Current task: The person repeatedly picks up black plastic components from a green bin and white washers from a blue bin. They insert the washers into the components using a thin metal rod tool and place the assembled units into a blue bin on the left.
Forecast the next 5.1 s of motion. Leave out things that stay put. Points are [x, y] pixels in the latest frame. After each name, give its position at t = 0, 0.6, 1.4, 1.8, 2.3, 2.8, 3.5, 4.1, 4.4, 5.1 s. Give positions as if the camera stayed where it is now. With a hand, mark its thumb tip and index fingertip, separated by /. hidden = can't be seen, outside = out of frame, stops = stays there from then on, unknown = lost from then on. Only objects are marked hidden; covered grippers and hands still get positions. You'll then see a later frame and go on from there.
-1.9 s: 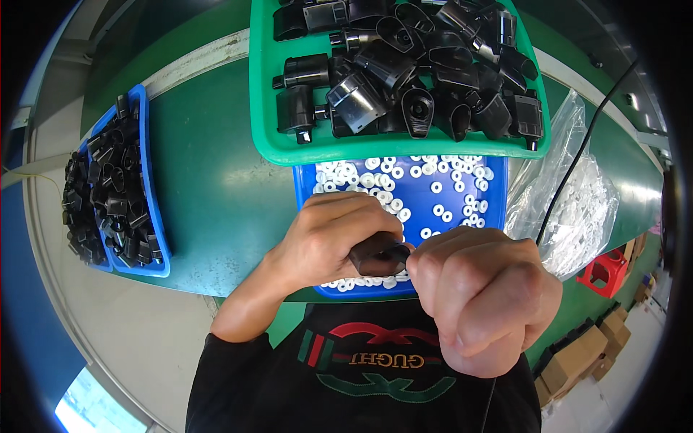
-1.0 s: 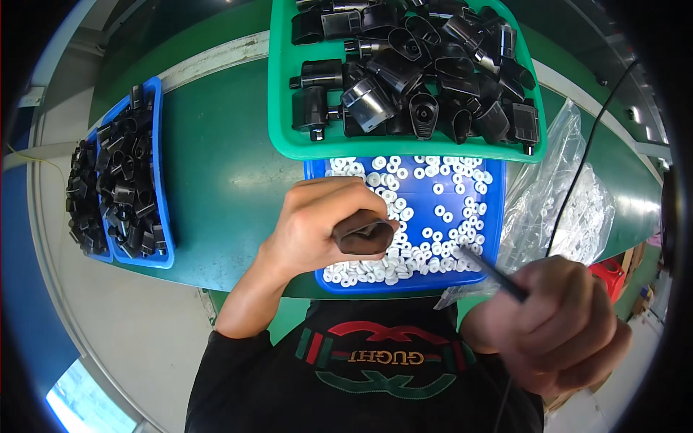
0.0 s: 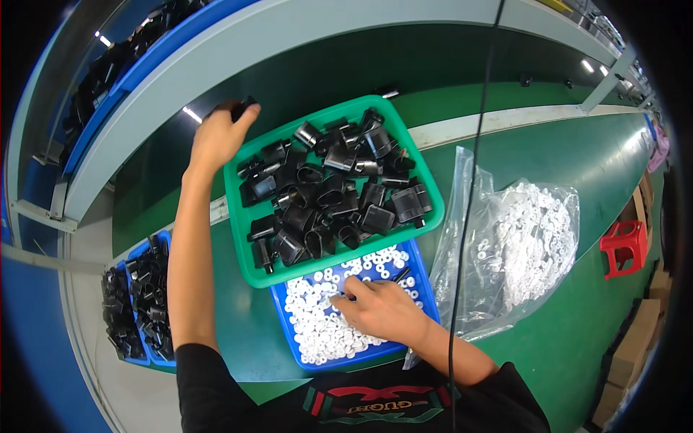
thin dark metal rod tool: [396, 279] [398, 277] [399, 278] [401, 276] [401, 276] [377, 308] [385, 295] [388, 293] [389, 294] [370, 316]
black plastic component: [240, 109] [271, 100] [303, 97] stops
black plastic component: [310, 174] [310, 174] [300, 174] [279, 291] [297, 294] [309, 289] [335, 298] [337, 298] [334, 297] [347, 308]
white washer: hidden hidden hidden hidden hidden [335, 288] [351, 294] [356, 291] [357, 292] [334, 313]
left hand: [255, 108]/[240, 107] [297, 109]/[285, 109] [282, 186]/[287, 161] [287, 303]/[288, 281] [300, 313]/[292, 284] [300, 317]/[300, 272] [334, 320]/[320, 278] [336, 320]/[322, 278] [335, 317]/[313, 279] [338, 320]/[317, 283]
right hand: [351, 310]/[345, 303] [349, 308]/[347, 301] [351, 308]/[351, 302] [351, 307]/[348, 298] [347, 306]/[350, 300] [348, 299]/[330, 288] [345, 306]/[351, 289] [349, 306]/[355, 285] [348, 307]/[355, 288] [336, 327]/[327, 304]

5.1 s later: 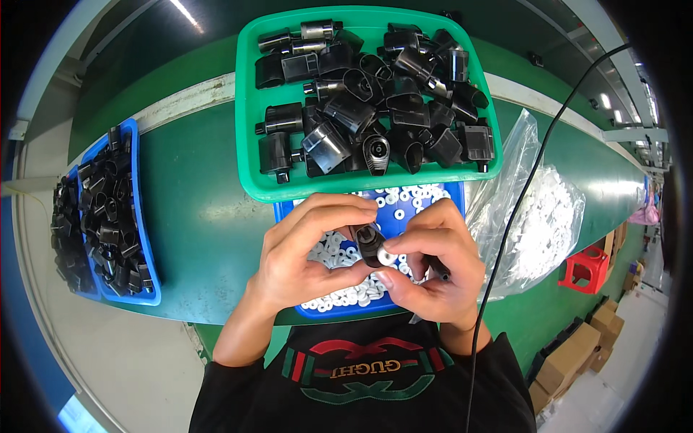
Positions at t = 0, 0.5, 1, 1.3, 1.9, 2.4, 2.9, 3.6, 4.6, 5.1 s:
thin dark metal rod tool: [439, 267] [421, 275] [436, 276] [388, 267] [373, 267] hidden hidden hidden [484, 232] [459, 224]
black plastic component: [370, 245] [368, 249] [354, 262] [355, 264] [355, 268] [345, 257] [347, 260] [353, 268] [313, 256] [265, 212]
left hand: [371, 262]/[369, 210] [372, 268]/[355, 219] [375, 267]/[358, 236] [376, 277]/[355, 238] [385, 282]/[361, 243] [378, 271]/[350, 233] [386, 277]/[351, 237] [387, 287]/[356, 242] [336, 245]/[305, 225] [271, 232]/[249, 184]
right hand: [378, 274]/[386, 243] [364, 276]/[376, 235] [485, 362]/[509, 351] [414, 341]/[451, 342] [401, 332]/[426, 330] [383, 308]/[417, 314] [387, 304]/[415, 319] [388, 319]/[428, 321] [431, 253]/[428, 245] [397, 234]/[394, 213]

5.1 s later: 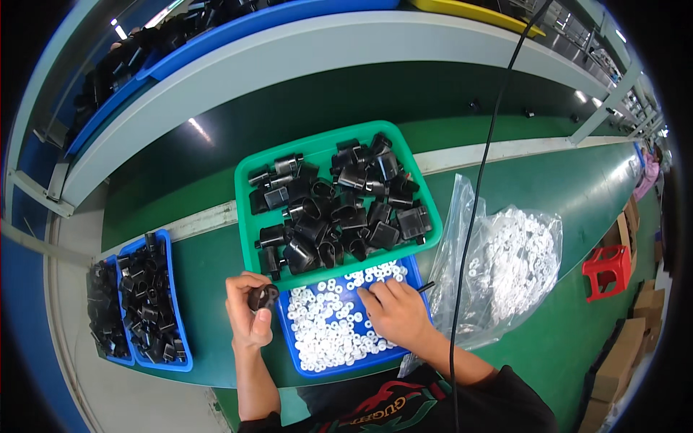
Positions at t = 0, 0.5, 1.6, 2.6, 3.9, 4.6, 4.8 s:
thin dark metal rod tool: [423, 288] [425, 289] [421, 290] [379, 348] [338, 339] [358, 320] [363, 315]
black plastic component: [262, 297] [215, 148] [391, 108] stops
black plastic component: [344, 159] [344, 159] [382, 165] [327, 333] [326, 343] [328, 342] [327, 337]
left hand: [267, 308]/[254, 281] [230, 149]/[215, 139] [387, 180]/[382, 156] [345, 341]/[325, 315] [349, 343]/[327, 331] [353, 349]/[330, 331] [347, 343]/[330, 324]
right hand: [373, 306]/[366, 291] [373, 306]/[366, 291] [369, 312]/[361, 300] [343, 351]/[341, 332] [361, 373]/[397, 368] [340, 371]/[355, 365] [327, 352]/[352, 354]

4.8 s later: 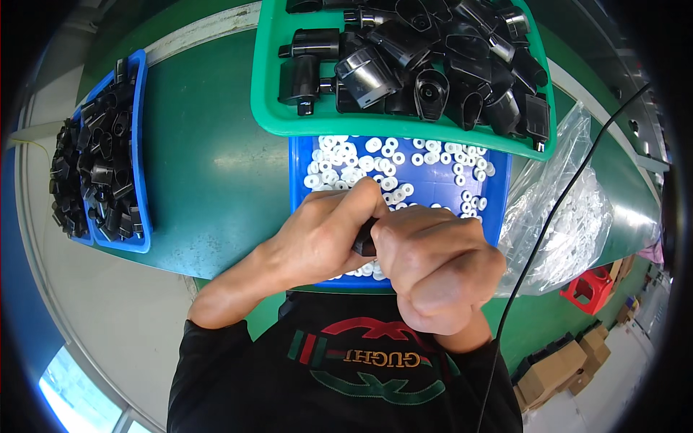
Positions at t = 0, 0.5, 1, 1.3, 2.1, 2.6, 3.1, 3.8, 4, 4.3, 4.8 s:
thin dark metal rod tool: [477, 237] [499, 218] [511, 213] [495, 208] [471, 193] [470, 191] [476, 197] [480, 199] [484, 201] stops
black plastic component: [366, 238] [351, 227] [358, 223] [385, 149] outside outside outside hidden hidden hidden hidden
black plastic component: outside outside outside outside outside outside outside outside outside outside [384, 178]
left hand: [385, 249]/[374, 216] [369, 218]/[353, 197] [366, 239]/[349, 195] [334, 170]/[312, 102] outside outside [387, 6]/outside [338, 11]/outside [326, 22]/outside [306, 6]/outside [355, 203]/[384, 107]
right hand: [385, 286]/[423, 295] [491, 270]/[510, 273] [426, 200]/[432, 182] [401, 210]/[413, 193] [394, 194]/[402, 187] [390, 192]/[396, 186] [398, 198]/[407, 190] [404, 201]/[414, 195] [408, 203]/[420, 197] [408, 207]/[422, 200] [408, 203]/[418, 195]

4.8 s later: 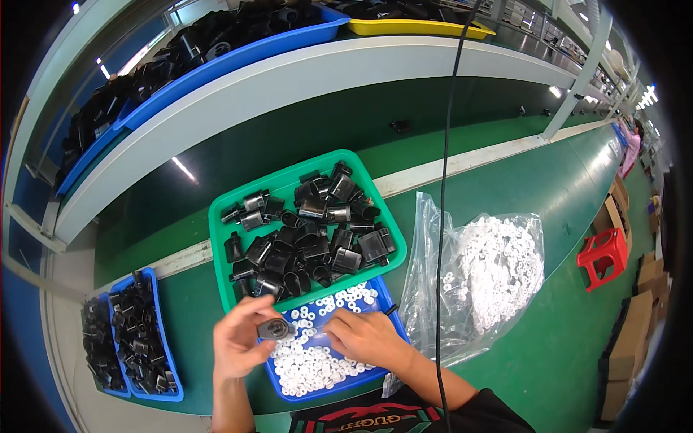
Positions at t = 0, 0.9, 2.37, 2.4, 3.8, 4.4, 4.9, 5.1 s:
thin dark metal rod tool: [389, 311] [368, 313] [374, 313] [374, 313] [309, 352] [295, 352] [293, 353] hidden
black plastic component: [275, 329] [308, 343] [331, 353] [329, 351] [309, 356] stops
left hand: [278, 344]/[269, 299] [320, 355]/[314, 336] [305, 359]/[297, 322] [303, 359]/[297, 323] [329, 364]/[318, 350] stops
right hand: [333, 337]/[334, 330] [336, 353]/[338, 340] [337, 361]/[322, 331] [337, 362]/[321, 332] [402, 320]/[371, 381] [358, 342]/[351, 371] [349, 344]/[346, 373] [320, 343]/[337, 368]

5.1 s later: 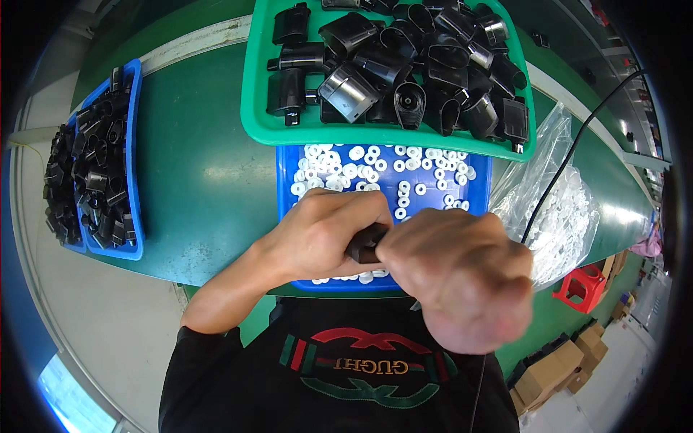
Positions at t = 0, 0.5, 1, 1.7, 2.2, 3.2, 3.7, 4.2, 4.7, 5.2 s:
thin dark metal rod tool: hidden hidden hidden hidden [457, 309] [473, 208] [457, 199] [460, 201] [465, 205] [472, 207]
black plastic component: [367, 244] [364, 239] [361, 248] [348, 272] [336, 258] hidden outside outside outside outside
black plastic component: hidden hidden hidden hidden hidden [330, 6] [330, 6] [330, 6] outside outside
left hand: [388, 255]/[379, 225] [376, 252]/[374, 224] [377, 260]/[380, 233] [356, 308]/[360, 282] [360, 251]/[348, 250] [315, 3]/outside outside outside [345, 2]/outside outside
right hand: [551, 283]/[462, 298] [554, 275]/[463, 294] [583, 292]/[477, 309] [490, 321]/[450, 314] [620, 375]/[562, 360] [390, 206]/[393, 184] [389, 203]/[392, 196] [392, 202]/[397, 193] [396, 204]/[405, 198] [401, 197]/[412, 200]

